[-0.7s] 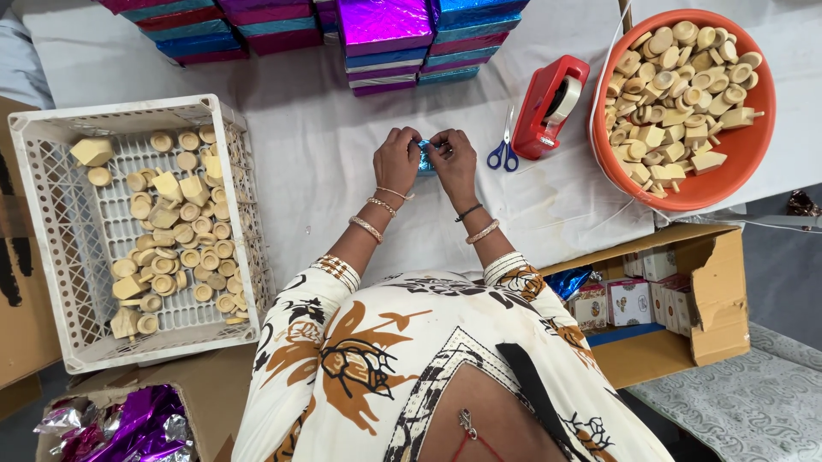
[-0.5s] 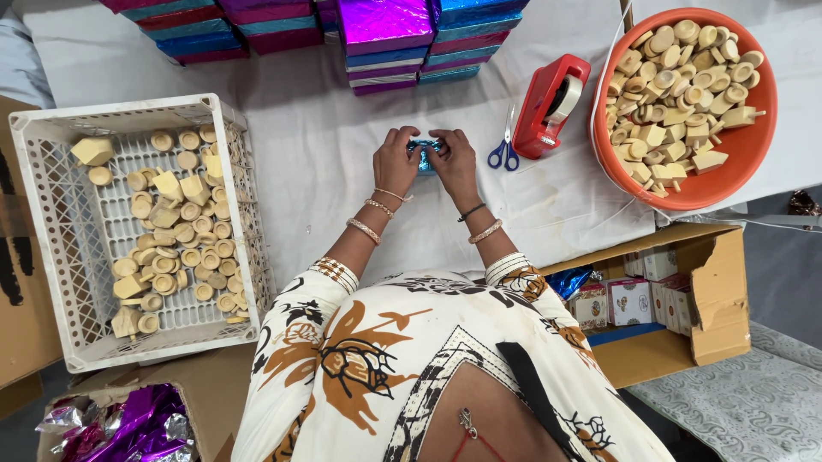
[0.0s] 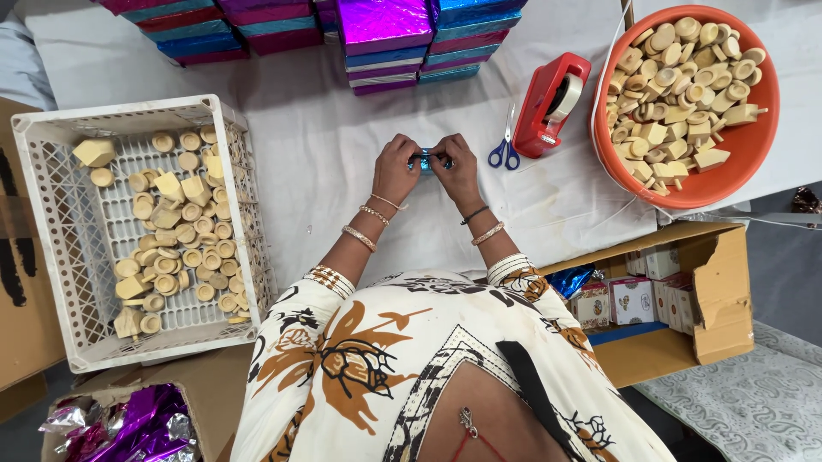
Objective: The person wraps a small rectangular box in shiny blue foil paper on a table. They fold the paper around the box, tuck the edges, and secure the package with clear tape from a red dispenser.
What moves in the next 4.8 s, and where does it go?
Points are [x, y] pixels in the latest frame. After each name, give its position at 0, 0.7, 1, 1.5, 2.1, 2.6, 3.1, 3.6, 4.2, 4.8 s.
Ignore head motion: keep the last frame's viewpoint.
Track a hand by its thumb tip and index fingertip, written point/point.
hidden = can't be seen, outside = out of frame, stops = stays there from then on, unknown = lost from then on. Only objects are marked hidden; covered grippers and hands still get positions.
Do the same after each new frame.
left hand: [416, 159]/[417, 155] [419, 161]/[418, 153] [418, 166]/[421, 157] [409, 168]/[415, 152] [415, 170]/[418, 157] [406, 169]/[426, 157] [423, 180]/[426, 159] [415, 169]/[424, 156] stops
right hand: [432, 158]/[433, 152] [433, 161]/[434, 156] [433, 166]/[434, 158] [430, 171]/[435, 160] [433, 171]/[433, 162] [470, 156]/[469, 148] [462, 170]/[447, 153] [556, 136]/[561, 135] [554, 139]/[556, 138] [546, 146]/[546, 147]

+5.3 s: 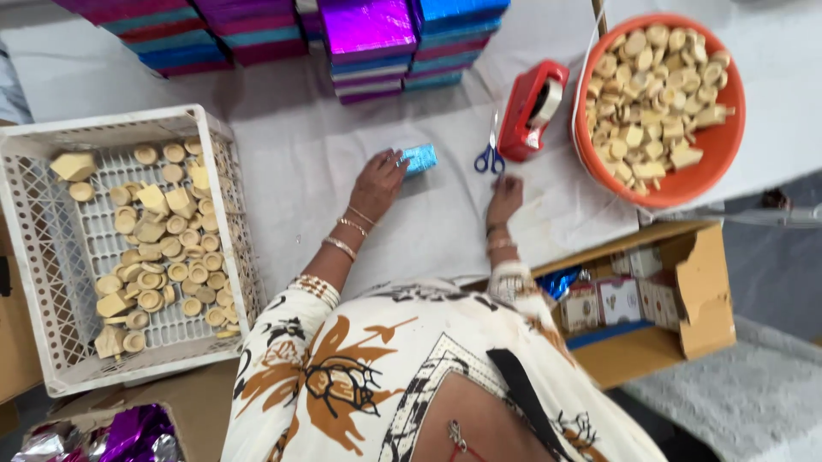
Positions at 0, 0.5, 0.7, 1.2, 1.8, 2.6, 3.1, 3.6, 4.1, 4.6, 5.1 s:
right hand: [502, 173]/[504, 174] [430, 155]/[432, 154] [422, 154]/[426, 153] [421, 154]/[435, 140] [431, 157]/[441, 148] [544, 127]/[546, 132] [539, 139]/[545, 142] [539, 142]/[539, 144] [490, 168]/[490, 169] [407, 167]/[412, 166] [403, 163]/[407, 159]

